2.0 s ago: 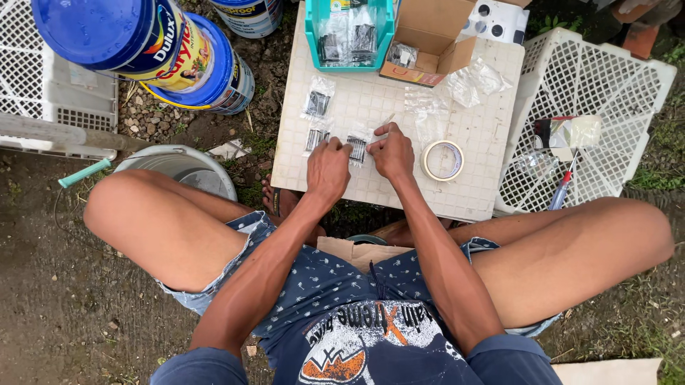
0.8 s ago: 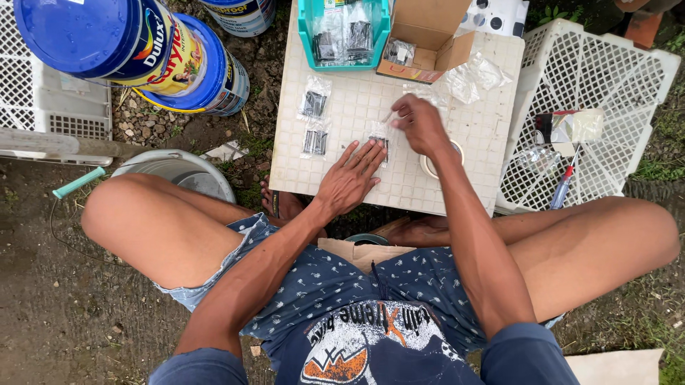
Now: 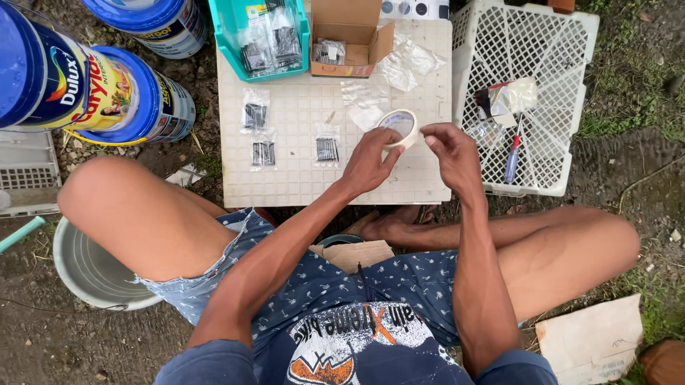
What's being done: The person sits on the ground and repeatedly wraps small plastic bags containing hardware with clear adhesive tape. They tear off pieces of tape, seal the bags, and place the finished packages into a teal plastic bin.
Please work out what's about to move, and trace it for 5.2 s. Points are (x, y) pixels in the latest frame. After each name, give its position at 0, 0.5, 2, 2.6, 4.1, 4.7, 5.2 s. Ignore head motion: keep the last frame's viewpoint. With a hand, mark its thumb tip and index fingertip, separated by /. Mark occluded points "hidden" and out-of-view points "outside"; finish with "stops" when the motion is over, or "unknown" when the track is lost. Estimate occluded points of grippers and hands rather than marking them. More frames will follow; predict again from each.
roll of adhesive tape: (397, 129) (389, 132) (384, 137) (381, 144) (398, 153) stops
left hand: (401, 147)/(401, 142) (402, 142)/(400, 142) (395, 128)/(402, 134) (392, 134)/(394, 137) (323, 132)/(312, 107) (317, 138)/(313, 120) (316, 131)/(311, 122)
right hand: (425, 136)/(421, 125) (407, 130)/(409, 123) (406, 122)/(408, 127) (400, 125)/(405, 130) (346, 139)/(361, 92) (328, 141)/(337, 95) (332, 135)/(329, 97)

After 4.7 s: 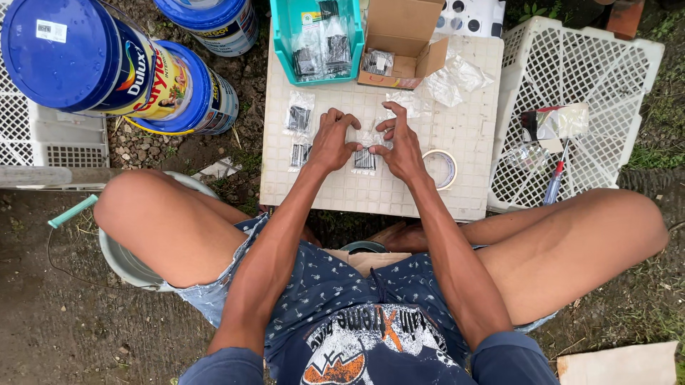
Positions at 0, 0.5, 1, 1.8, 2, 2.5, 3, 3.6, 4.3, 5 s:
left hand: (360, 146)/(358, 129) (359, 140)/(356, 130) (361, 145)/(357, 143) (358, 148)/(362, 141) (360, 149)/(360, 146) (358, 153)/(363, 154) (359, 157)/(361, 156) (365, 177)/(364, 162) (365, 171)/(365, 165) (364, 170)/(364, 164)
right hand: (371, 151)/(386, 107) (375, 145)/(378, 108) (373, 149)/(375, 112) (375, 150)/(372, 123) (374, 150)/(374, 123) (381, 153)/(374, 136) (381, 153)/(373, 145) (385, 162)/(375, 148) (380, 152)/(390, 136) (373, 161)/(376, 158)

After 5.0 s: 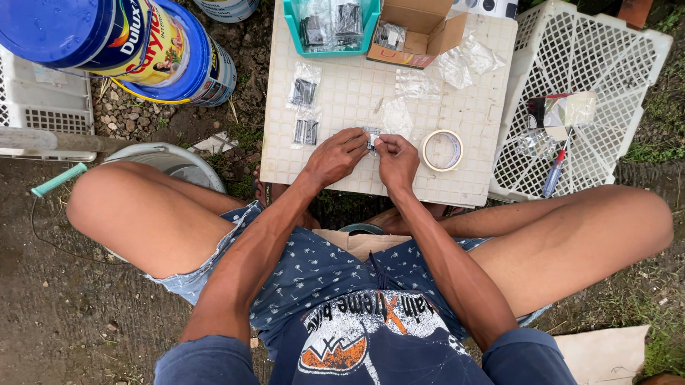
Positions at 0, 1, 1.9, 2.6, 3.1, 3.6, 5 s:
small plastic bag of black hardware: (371, 140) (371, 139) (369, 140) (371, 141) (374, 138) (372, 138) (406, 47)
left hand: (368, 149)/(368, 143) (367, 150)/(367, 145) (367, 151)/(365, 146) (369, 151)/(366, 147) (373, 146)/(370, 125) (375, 146)/(374, 125) (369, 122)/(363, 122)
right hand: (377, 141)/(379, 138) (371, 142)/(375, 141) (374, 139)/(398, 133) (378, 142)/(402, 130) (392, 137)/(402, 133) (380, 137)/(383, 123) (412, 53)/(424, 45)

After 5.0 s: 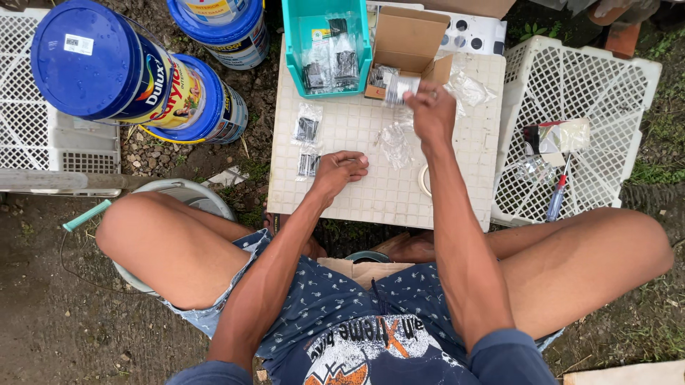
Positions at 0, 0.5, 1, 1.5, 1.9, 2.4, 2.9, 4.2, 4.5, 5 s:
roll of adhesive tape: (430, 180) (430, 180) (430, 180) (430, 180) (430, 180) (430, 180) (444, 178) (444, 169) (442, 171) (440, 176)
left hand: (369, 158)/(363, 157) (365, 158)/(363, 157) (369, 170)/(366, 168) (301, 161)/(292, 156) (304, 155)/(296, 149) (308, 152)/(301, 144) (434, 202)/(441, 189) (449, 166)/(456, 162) (450, 173)/(453, 173) (450, 174)/(454, 182)
right hand: (406, 95)/(417, 87) (398, 82)/(407, 70) (406, 78)/(400, 68) (388, 162)/(385, 158) (355, 166)/(355, 158) (351, 155)/(350, 149) (483, 187)/(480, 177) (464, 163)/(464, 165) (457, 162)/(461, 167) (459, 164)/(461, 170)

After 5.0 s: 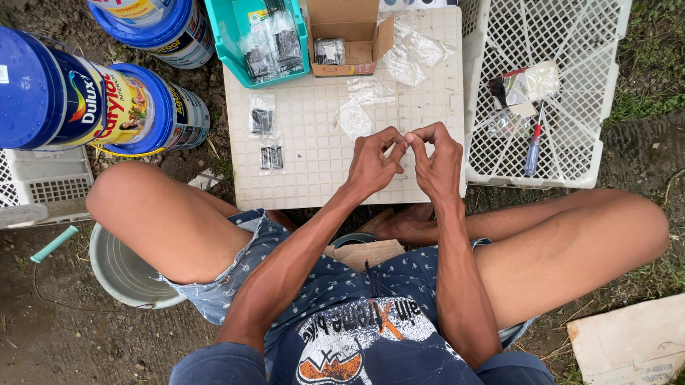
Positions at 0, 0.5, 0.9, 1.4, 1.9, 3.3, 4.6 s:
small plastic bag of black hardware: (272, 157) (272, 157) (272, 157) (272, 157) (269, 157) (332, 152) (333, 154)
left hand: (401, 146)/(406, 154) (407, 153)/(412, 152) (401, 164)/(421, 147) (373, 164)/(379, 151) (258, 148)/(249, 138) (326, 163)/(316, 151) (324, 141)/(327, 139)
right hand: (411, 133)/(415, 140) (450, 121)/(453, 125) (448, 119)/(449, 113) (390, 121)/(412, 94) (283, 146)/(284, 102) (344, 129)/(337, 96) (337, 139)/(319, 107)

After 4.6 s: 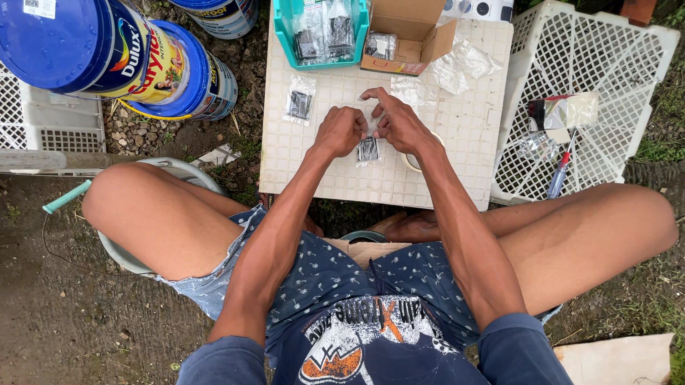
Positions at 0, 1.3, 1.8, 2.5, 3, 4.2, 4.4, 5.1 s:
left hand: (360, 134)/(364, 132) (358, 138)/(358, 136) (353, 141)/(356, 138) (357, 148)/(359, 150) (359, 152)/(359, 155) (368, 169)/(361, 166) stops
right hand: (377, 134)/(366, 99) (371, 136)/(364, 113) (380, 142)/(371, 123) (383, 142)/(374, 131) (377, 150)/(369, 150) (373, 154)/(386, 113) (373, 155)/(385, 116) (376, 153)/(375, 150)

